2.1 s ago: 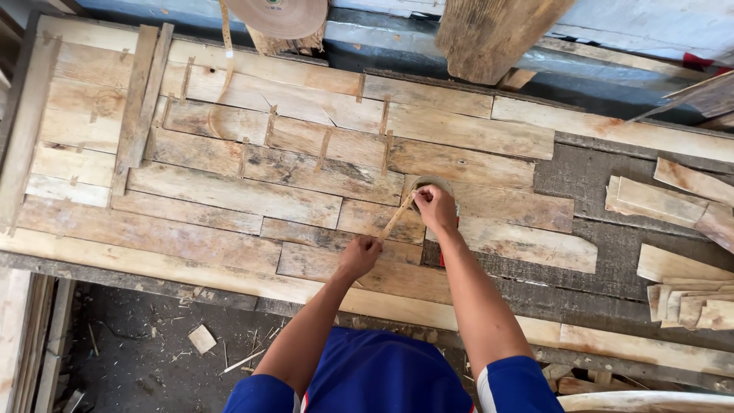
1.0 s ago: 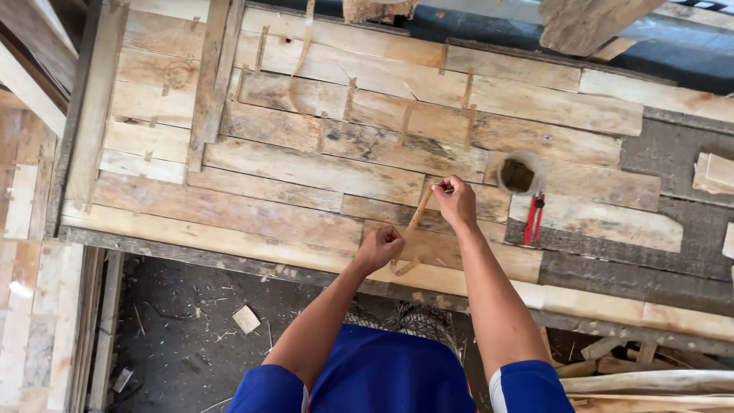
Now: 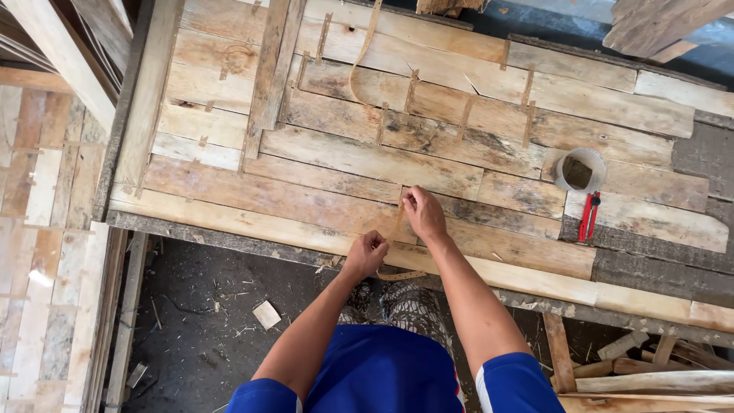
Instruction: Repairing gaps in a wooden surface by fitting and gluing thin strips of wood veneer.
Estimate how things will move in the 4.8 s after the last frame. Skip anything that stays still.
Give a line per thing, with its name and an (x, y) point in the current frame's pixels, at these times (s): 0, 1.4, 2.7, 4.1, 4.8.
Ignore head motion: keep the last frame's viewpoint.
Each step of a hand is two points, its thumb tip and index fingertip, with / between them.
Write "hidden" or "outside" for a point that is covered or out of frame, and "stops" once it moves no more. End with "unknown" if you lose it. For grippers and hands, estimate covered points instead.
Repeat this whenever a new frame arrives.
short strip of brown veneer tape: (396, 229) (400, 226) (410, 213) (397, 215) (400, 227)
left hand: (386, 244)/(382, 248) (392, 244)/(389, 248) (402, 237)/(400, 241) (394, 236)/(393, 242) (390, 233)/(385, 244)
right hand: (404, 199)/(409, 197) (411, 187)/(415, 187) (422, 177)/(425, 178) (406, 179)/(411, 180) (406, 181)/(418, 175)

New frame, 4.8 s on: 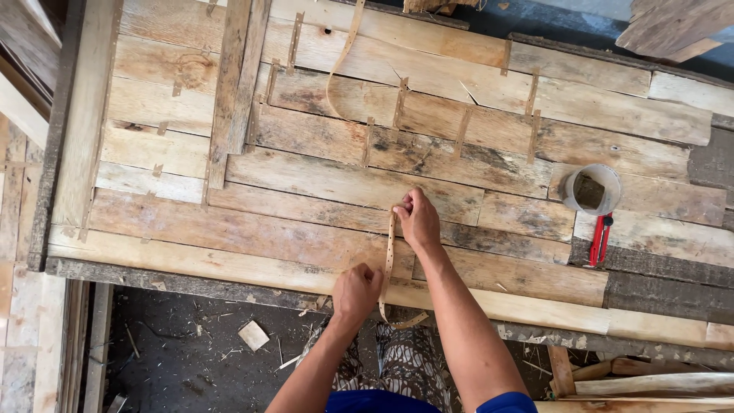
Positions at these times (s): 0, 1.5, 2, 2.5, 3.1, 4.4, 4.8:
left hand: (377, 270)/(372, 281) (375, 230)/(381, 205) (372, 231)/(379, 204) (372, 229)/(378, 202) stops
right hand: (395, 208)/(407, 202) (390, 208)/(409, 208) (387, 214)/(408, 207) (386, 218)/(405, 204) (386, 223)/(405, 201) (379, 235)/(397, 199) (381, 234)/(397, 200)

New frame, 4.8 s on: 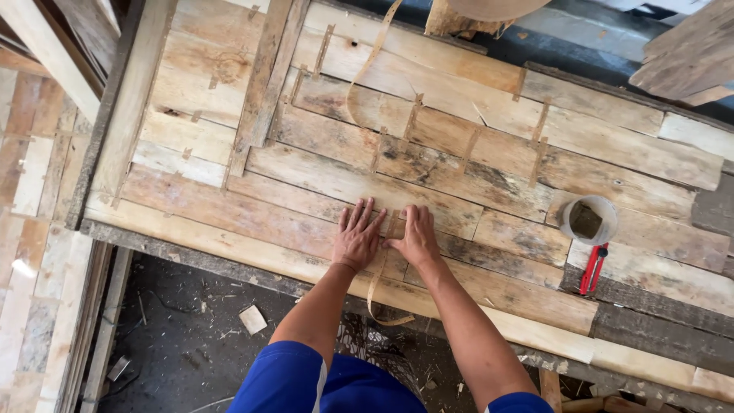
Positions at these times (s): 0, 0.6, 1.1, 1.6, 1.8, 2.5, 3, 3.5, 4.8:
short strip of brown veneer tape: (376, 275) (376, 276) (374, 277) (375, 272) (376, 277) (382, 282) (384, 280) (383, 295) (382, 270)
left hand: (377, 233)/(384, 208) (375, 233)/(383, 209) (373, 234)/(382, 209) (373, 234)/(382, 209) (375, 233)/(379, 208) (393, 284)/(377, 271) (388, 284)/(378, 274) (387, 280)/(382, 283) (385, 277)/(376, 270)
right hand: (385, 244)/(404, 213) (387, 227)/(410, 208) (387, 217)/(412, 209) (391, 208)/(413, 206) (387, 225)/(412, 209) (388, 250)/(409, 222) (387, 257)/(406, 249) (386, 259)/(409, 249) (403, 244)/(412, 244)

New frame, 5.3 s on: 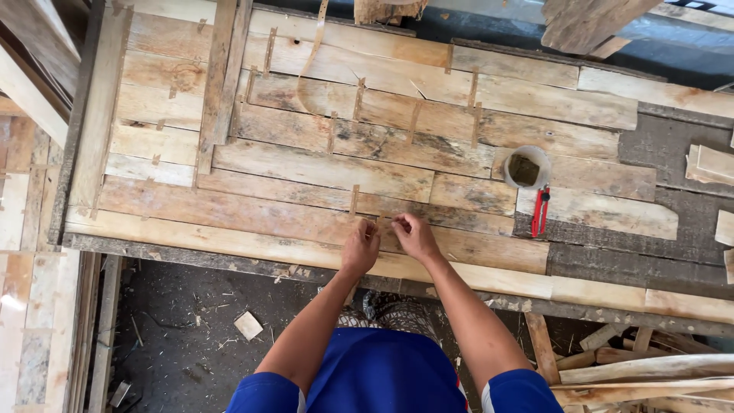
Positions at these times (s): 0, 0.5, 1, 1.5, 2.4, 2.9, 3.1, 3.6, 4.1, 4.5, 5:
short strip of brown veneer tape: (369, 233) (390, 232) (396, 224) (353, 158) (396, 158) (436, 175) (450, 182) (517, 194) (521, 185) (527, 189) (521, 191)
left hand: (378, 233)/(372, 229) (395, 235)/(395, 230) (397, 227)/(398, 227) (342, 176)/(344, 161) (387, 172)/(389, 178) (434, 192)/(434, 196) (450, 195)/(450, 202) (503, 204)/(498, 211) (513, 185)/(505, 191) (504, 194)/(499, 197) (509, 194)/(499, 198)
right hand: (392, 224)/(394, 222) (399, 227)/(401, 228) (410, 215)/(415, 215) (399, 181)/(397, 176) (401, 182)/(395, 173) (445, 204)/(436, 196) (465, 207)/(456, 204) (518, 192)/(517, 190) (518, 182)/(533, 178) (518, 185)/(529, 185) (513, 188)/(525, 192)

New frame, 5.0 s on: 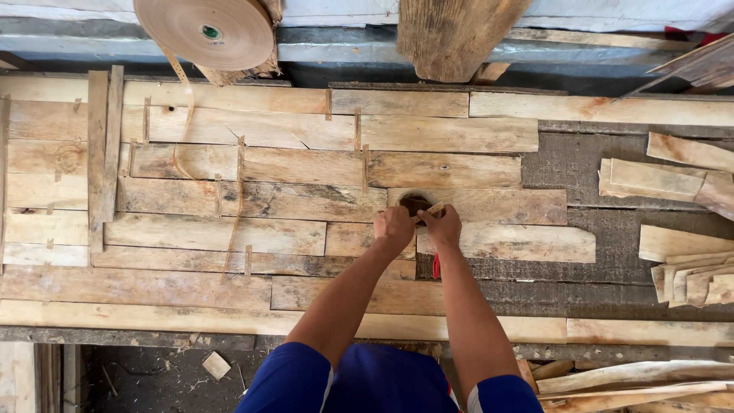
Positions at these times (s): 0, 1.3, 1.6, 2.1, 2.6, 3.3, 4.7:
short strip of brown veneer tape: (425, 213) (317, 208) (302, 185) (298, 173) stops
left hand: (410, 220)/(404, 224) (296, 221)/(298, 227) (283, 201)/(286, 210) (281, 185)/(284, 194) stops
right hand: (419, 211)/(433, 212) (336, 190)/(341, 192) (317, 167)/(324, 170) (308, 155)/(316, 157) (309, 158)/(318, 158) (315, 154)/(324, 152) (301, 159)/(320, 153)

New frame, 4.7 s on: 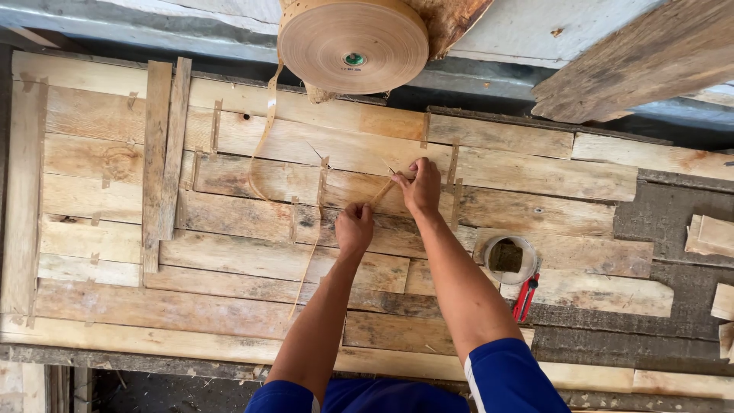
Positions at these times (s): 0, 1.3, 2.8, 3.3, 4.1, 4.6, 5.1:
short strip of brown veneer tape: (383, 193) (384, 191) (365, 183) (365, 182) (365, 181) (364, 187) (378, 219)
left hand: (368, 202)/(368, 212) (386, 209)/(380, 216) (359, 200)/(357, 195) (357, 200)/(358, 196) (356, 201)/(357, 195) (356, 204)/(360, 205) (370, 230)/(373, 239)
right hand: (390, 174)/(412, 169) (386, 177)/(412, 164) (391, 173)/(413, 169) (399, 165)/(414, 166) (385, 179)/(412, 165) (397, 170)/(411, 165) (400, 201)/(405, 202)

